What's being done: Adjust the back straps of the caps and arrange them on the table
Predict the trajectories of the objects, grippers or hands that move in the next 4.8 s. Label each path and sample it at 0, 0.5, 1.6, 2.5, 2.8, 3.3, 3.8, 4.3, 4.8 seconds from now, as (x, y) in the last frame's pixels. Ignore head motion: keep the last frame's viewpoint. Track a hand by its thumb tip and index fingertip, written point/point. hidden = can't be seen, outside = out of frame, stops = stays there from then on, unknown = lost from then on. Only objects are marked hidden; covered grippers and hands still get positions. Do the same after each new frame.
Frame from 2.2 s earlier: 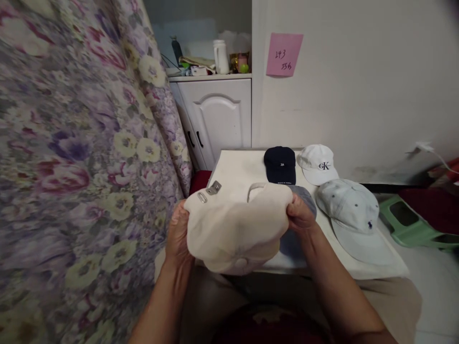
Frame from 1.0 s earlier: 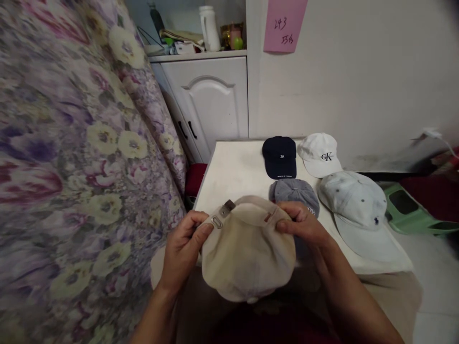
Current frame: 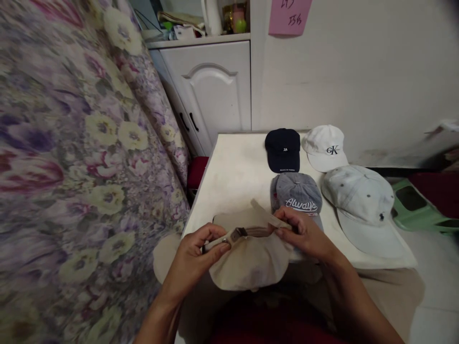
beige baseball cap: (250, 253) (252, 259) (254, 262) (247, 263) (244, 265) (242, 262) (242, 261) (241, 264) (237, 264)
left hand: (229, 242)/(226, 241) (234, 240)/(231, 239) (242, 245)/(240, 240) (218, 252)/(226, 242) (220, 252)/(226, 244) (223, 245)/(228, 233) (227, 246)/(234, 248) (223, 253)/(228, 253) (215, 256)/(223, 253)
right hand: (272, 231)/(272, 231) (260, 230)/(264, 229) (241, 244)/(246, 238) (257, 216)/(252, 222) (243, 232)/(247, 239) (235, 253)/(237, 252) (234, 250)/(236, 251) (239, 236)/(239, 246) (236, 245)/(232, 250)

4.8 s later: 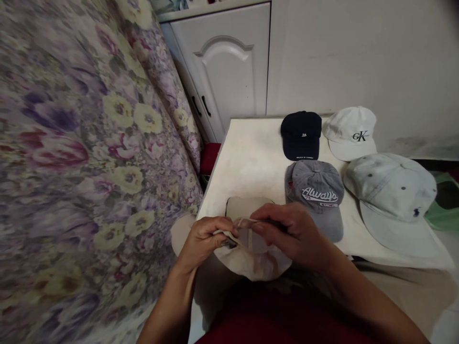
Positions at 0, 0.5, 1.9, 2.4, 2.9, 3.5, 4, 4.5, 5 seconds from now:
left hand: (229, 237)/(236, 235) (234, 236)/(234, 235) (239, 233)/(236, 234) (241, 230)/(237, 234) (244, 230)/(239, 237) (244, 229)/(239, 235) (246, 228)/(241, 235) (250, 229)/(243, 239) (249, 231)/(241, 242)
right hand: (253, 228)/(247, 233) (244, 237)/(250, 247) (247, 235)/(250, 238) (248, 232)/(248, 235) (249, 235)/(250, 236) (247, 233)/(251, 227) (250, 234)/(256, 236) (253, 233)/(260, 236) (256, 236)/(261, 238)

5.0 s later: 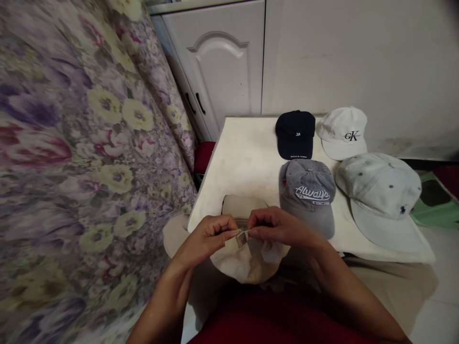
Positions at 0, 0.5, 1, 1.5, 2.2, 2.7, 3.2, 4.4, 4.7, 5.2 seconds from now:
left hand: (241, 232)/(233, 243) (242, 232)/(231, 243) (243, 236)/(231, 246) (246, 236)/(233, 246) (244, 229)/(229, 245) (244, 232)/(235, 247) (245, 233)/(236, 246) (245, 229)/(233, 245) (244, 228)/(231, 245) (245, 245)/(236, 251)
right hand: (248, 236)/(253, 238) (246, 239)/(251, 239) (248, 242)/(252, 242) (242, 250)/(247, 245) (244, 252)/(248, 246) (246, 249)/(251, 242) (252, 237)/(256, 239) (243, 246)/(249, 240) (243, 245)/(249, 239) (259, 239)/(262, 238)

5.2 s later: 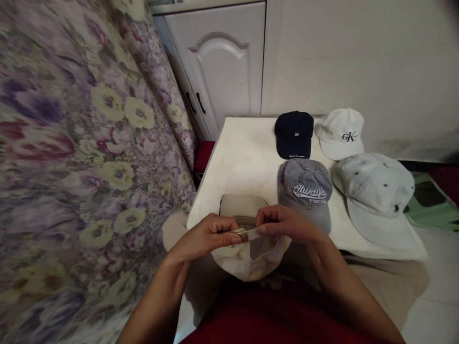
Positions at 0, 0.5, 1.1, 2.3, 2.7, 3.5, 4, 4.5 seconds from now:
beige baseball cap: (250, 246) (250, 245) (241, 245) (266, 251) (264, 248) (258, 244) stops
left hand: (244, 239)/(235, 245) (243, 239)/(237, 243) (226, 241)/(233, 230) (272, 239)/(270, 224) (252, 243)/(257, 222) (250, 221)/(253, 218) stops
right hand: (257, 233)/(260, 233) (263, 236)/(262, 230) (266, 228)/(257, 222) (262, 238)/(259, 232) (264, 233)/(262, 232) (264, 234)/(265, 233) (263, 231)/(262, 218) (259, 232)/(261, 221)

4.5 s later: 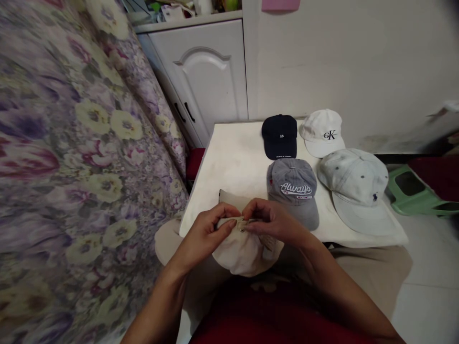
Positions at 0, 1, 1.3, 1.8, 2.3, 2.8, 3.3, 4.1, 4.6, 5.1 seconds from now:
left hand: (238, 221)/(240, 218) (244, 232)/(247, 218) (245, 231)/(244, 214) (245, 230)/(245, 219) (244, 228)/(245, 215) (245, 226)/(245, 216) stops
right hand: (244, 230)/(246, 221) (248, 227)/(249, 220) (250, 228)/(251, 222) (249, 225)/(250, 222) (247, 216)/(251, 219) (252, 220)/(253, 220) (251, 221)/(245, 219) (248, 221)/(247, 222) stops

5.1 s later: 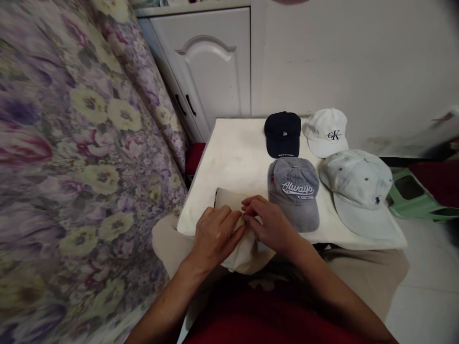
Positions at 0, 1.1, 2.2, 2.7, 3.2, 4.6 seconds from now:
left hand: (243, 222)/(242, 219) (243, 227)/(241, 215) (241, 222)/(237, 211) (232, 228)/(229, 203) (229, 221)/(233, 206) (237, 214)/(236, 223)
right hand: (248, 216)/(247, 220) (245, 220)/(247, 218) (242, 214)/(245, 211) (247, 221)/(243, 207) (246, 218)/(242, 208) (248, 215)/(245, 214)

